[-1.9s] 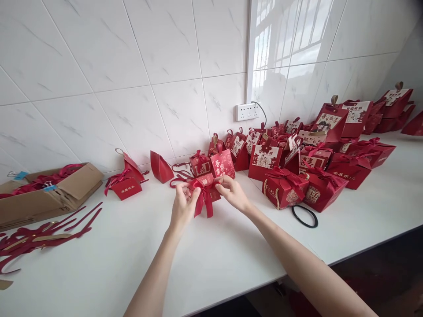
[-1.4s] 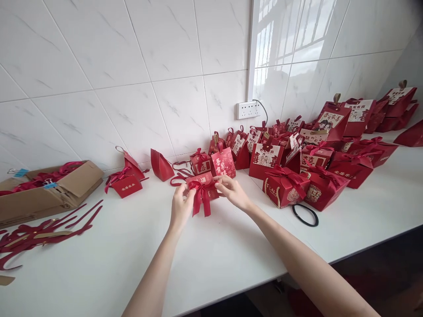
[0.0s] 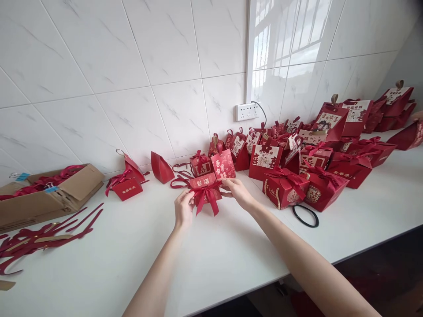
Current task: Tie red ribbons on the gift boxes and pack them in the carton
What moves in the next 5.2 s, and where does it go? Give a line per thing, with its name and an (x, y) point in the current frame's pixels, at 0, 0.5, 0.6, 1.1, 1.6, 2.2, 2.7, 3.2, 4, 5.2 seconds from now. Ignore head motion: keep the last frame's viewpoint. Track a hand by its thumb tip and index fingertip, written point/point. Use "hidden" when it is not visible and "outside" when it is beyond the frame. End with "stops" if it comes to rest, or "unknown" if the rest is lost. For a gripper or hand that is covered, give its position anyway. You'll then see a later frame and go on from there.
left hand: (194, 193)/(188, 202) (201, 192)/(196, 203) (196, 190)/(193, 203) (191, 188)/(192, 193) (189, 188)/(188, 190) (190, 188)/(190, 188) (193, 187)/(193, 193) (191, 189)/(192, 189) (198, 191)/(196, 200) (194, 189)/(194, 195)
right hand: (222, 180)/(221, 188) (219, 182)/(220, 188) (219, 179)/(219, 187) (216, 179)/(219, 188) (210, 194)/(218, 198) (212, 187)/(219, 198) (216, 183)/(222, 188) (215, 182)/(220, 188) unknown

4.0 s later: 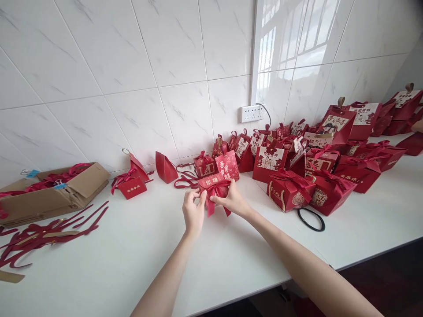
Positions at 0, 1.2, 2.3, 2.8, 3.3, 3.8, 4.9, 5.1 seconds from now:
red gift box with gold lettering and ribbon bow: (213, 189) (213, 190) (213, 188) (227, 177) (208, 194) (208, 190) stops
left hand: (203, 192)/(201, 199) (199, 189)/(199, 195) (193, 192)/(194, 186) (187, 192)/(190, 193) (184, 185)/(190, 188) (198, 189)/(196, 192) (212, 196)/(198, 181) (215, 199)/(203, 181)

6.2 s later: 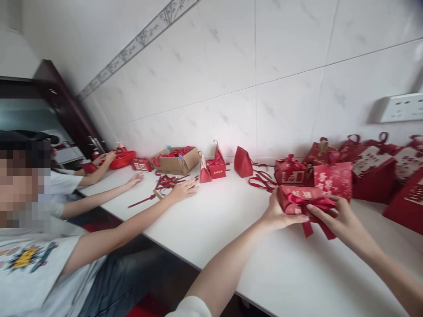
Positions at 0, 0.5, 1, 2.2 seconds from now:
left hand: (312, 220)/(291, 189) (303, 200)/(288, 187) (288, 192)/(282, 196) (287, 192)/(281, 199)
right hand: (307, 205)/(320, 200) (308, 197)/(318, 195) (325, 192)/(327, 207) (331, 196)/(336, 206)

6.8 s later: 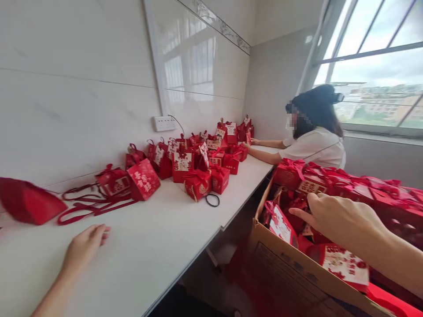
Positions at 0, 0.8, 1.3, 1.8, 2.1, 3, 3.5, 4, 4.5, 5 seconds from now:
plain red gift box with large satin bow: hidden outside outside outside (36, 213) (119, 230) (105, 223) (98, 227) (106, 220) (107, 219)
left hand: (110, 218)/(112, 227) (22, 252)/outside outside outside (63, 223)/outside (105, 220)/(119, 216) (94, 224)/(83, 218) (82, 219)/(85, 230) (91, 222)/(92, 228) (93, 223)/(87, 231)
right hand: (295, 208)/(313, 211) (121, 228)/(124, 236) (121, 228)/(122, 236) (123, 230)/(122, 239) (108, 230)/(109, 222) (131, 202)/(134, 213) (122, 208)/(135, 207) (119, 212)/(131, 211) (128, 199)/(135, 201) (126, 199)/(135, 203)

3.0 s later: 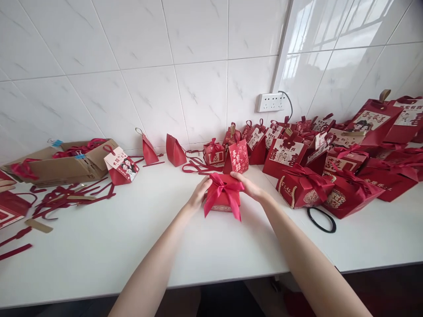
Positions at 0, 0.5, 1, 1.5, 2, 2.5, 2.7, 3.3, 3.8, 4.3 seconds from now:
plain red gift box with large satin bow: (223, 193) (216, 183) (213, 184) (217, 181) (219, 180) stops
left hand: (212, 179)/(219, 179) (205, 178)/(200, 169) (201, 171)/(200, 179) (204, 175)/(203, 179) (205, 177)/(201, 180) (209, 180)/(207, 176) (208, 180)/(207, 176) (209, 176)/(205, 182) stops
right hand: (230, 172)/(228, 182) (225, 175)/(232, 178) (222, 177)/(229, 180) (230, 169)/(233, 173) stops

